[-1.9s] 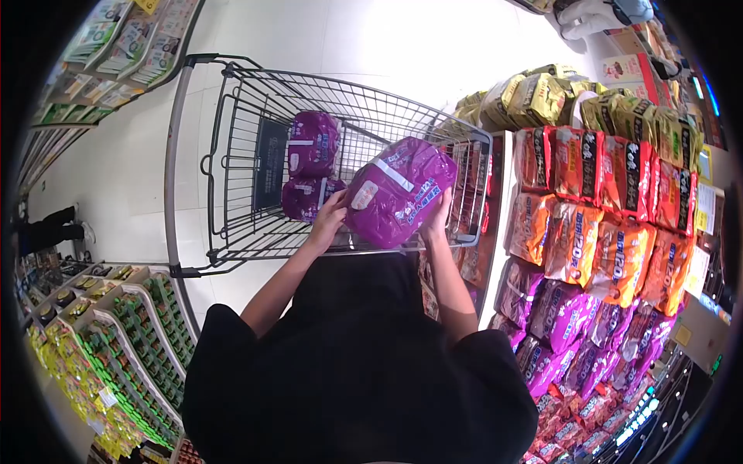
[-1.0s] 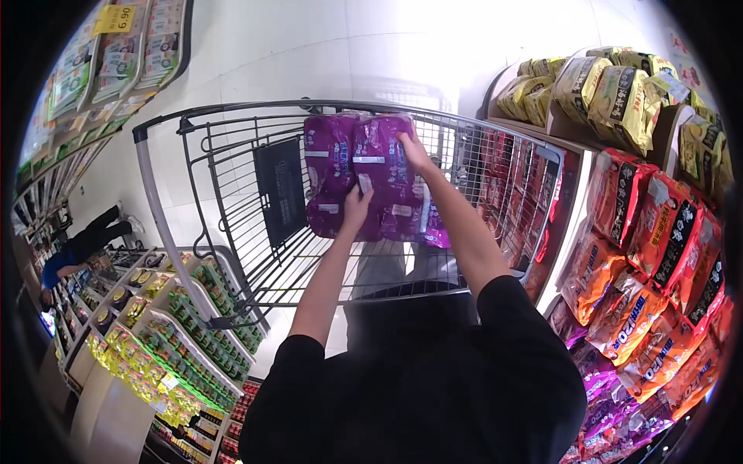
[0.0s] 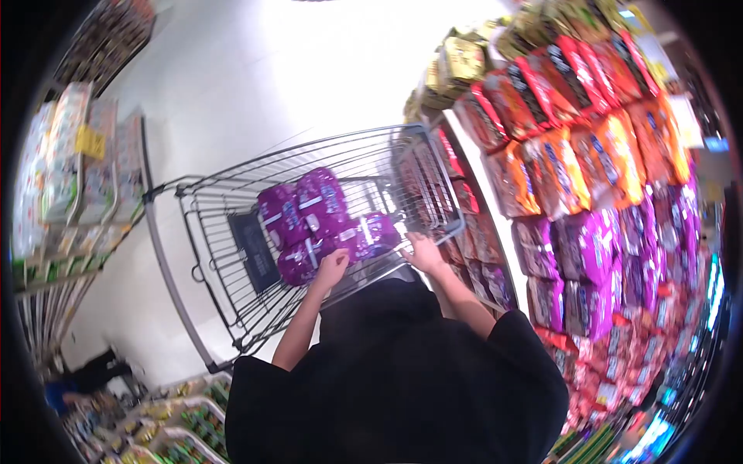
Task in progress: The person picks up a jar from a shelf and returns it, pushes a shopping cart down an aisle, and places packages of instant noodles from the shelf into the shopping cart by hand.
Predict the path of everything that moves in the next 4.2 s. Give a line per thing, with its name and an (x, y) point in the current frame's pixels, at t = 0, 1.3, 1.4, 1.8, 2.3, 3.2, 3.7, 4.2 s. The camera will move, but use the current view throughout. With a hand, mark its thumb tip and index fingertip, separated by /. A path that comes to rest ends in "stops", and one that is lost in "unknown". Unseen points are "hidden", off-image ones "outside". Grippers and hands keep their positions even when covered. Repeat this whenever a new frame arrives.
purple instant noodle multipack: hidden (680, 240) (680, 240) (682, 227) (683, 223) (630, 311) (551, 314) (489, 280)
left hand: (348, 256)/(347, 249) (615, 258)/(619, 250) (636, 247)/(640, 236) (673, 215)/(673, 189) (670, 210)/(672, 188) (648, 266)/(644, 261) (544, 278)/(544, 263) (445, 292)/(454, 276)
right hand: (402, 251)/(408, 234) (600, 322)/(605, 316) (616, 317)/(623, 311) (665, 270)/(675, 274) (669, 244)/(675, 243) (616, 342)/(616, 327) (548, 318)/(551, 303) (529, 268)/(515, 253)

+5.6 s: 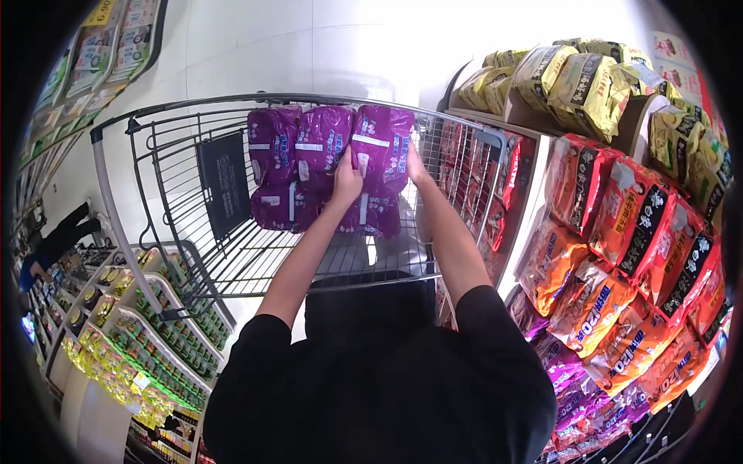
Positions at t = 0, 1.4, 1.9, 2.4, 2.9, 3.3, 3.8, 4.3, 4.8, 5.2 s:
wire shopping cart: (313, 197) (304, 187) (320, 170) (347, 206) (353, 220) (361, 212) (372, 182) (372, 164) stops
left hand: (355, 169)/(353, 147) (357, 237)/(358, 209) (373, 233)/(367, 209) (400, 271)/(398, 258) (393, 300)/(381, 283) (395, 300)/(385, 283) (397, 283)/(395, 270) (454, 341)/(468, 337) outside outside
right hand: (409, 139)/(400, 137) (396, 267)/(403, 257) (419, 324)/(425, 315) (378, 344)/(376, 342) (413, 346)/(414, 341) (397, 345)/(392, 343) (441, 373)/(439, 371) (434, 367)/(432, 365) (460, 358)/(460, 357) (469, 356)/(469, 355)

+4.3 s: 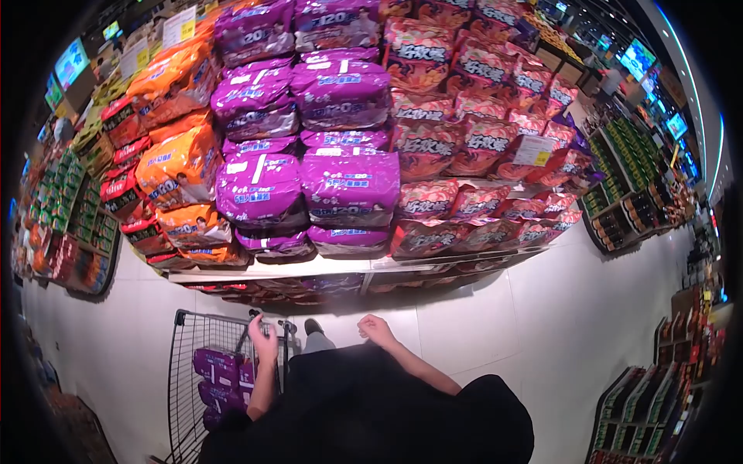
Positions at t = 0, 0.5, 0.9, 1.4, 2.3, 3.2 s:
left hand: (272, 326)/(261, 315) (160, 296)/(123, 314) (152, 276)/(110, 235) (211, 241)/(150, 189) (259, 169)/(286, 145) (282, 177)/(290, 177)
right hand: (358, 323)/(359, 324) (325, 301)/(325, 301) (312, 295)/(313, 294) (318, 281)/(322, 279) (336, 264)/(338, 262) (373, 208)/(373, 205)

